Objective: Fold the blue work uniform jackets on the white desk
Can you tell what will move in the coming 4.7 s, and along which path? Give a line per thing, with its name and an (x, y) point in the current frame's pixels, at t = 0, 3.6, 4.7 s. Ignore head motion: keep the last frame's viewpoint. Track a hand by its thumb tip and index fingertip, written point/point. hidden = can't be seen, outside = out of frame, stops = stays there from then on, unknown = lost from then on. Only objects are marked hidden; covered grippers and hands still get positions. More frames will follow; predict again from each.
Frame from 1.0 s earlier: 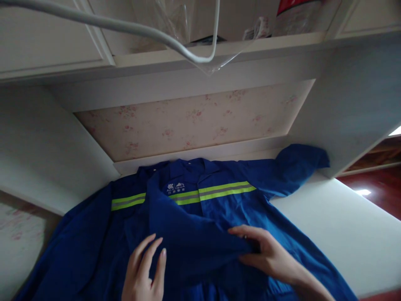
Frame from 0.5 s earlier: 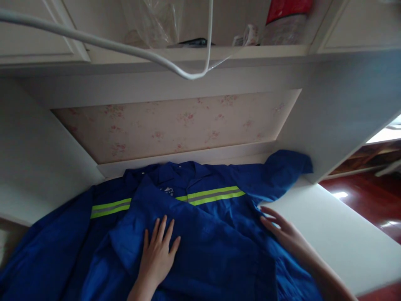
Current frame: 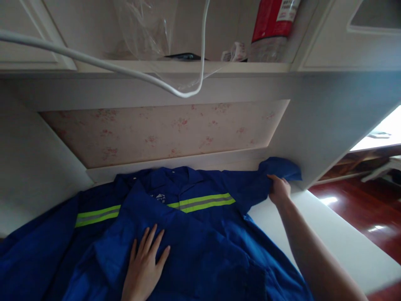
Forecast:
blue work jacket with reflective stripe: (185, 249) (172, 246) (181, 228)
left hand: (166, 248)/(164, 231) (107, 272)/(118, 259) (134, 183)/(132, 184)
right hand: (266, 172)/(270, 177) (232, 232)/(228, 195) (213, 167)/(214, 166)

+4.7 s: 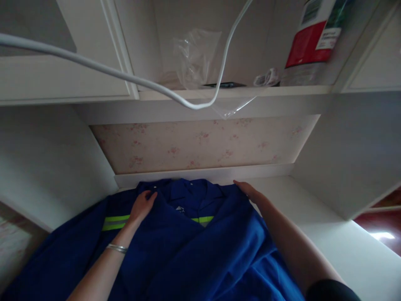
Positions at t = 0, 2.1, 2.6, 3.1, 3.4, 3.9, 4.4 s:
blue work jacket with reflective stripe: (200, 247) hidden hidden outside (225, 284) (230, 266) (282, 236)

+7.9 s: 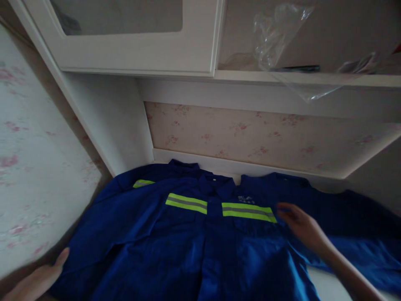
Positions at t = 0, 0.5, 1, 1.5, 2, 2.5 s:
blue work jacket with reflective stripe: hidden hidden (213, 261) (211, 260) (208, 256) (205, 252)
right hand: (279, 214)/(278, 209) (237, 235)/(233, 232) (247, 252)/(243, 236) (338, 267)/(331, 262) unknown

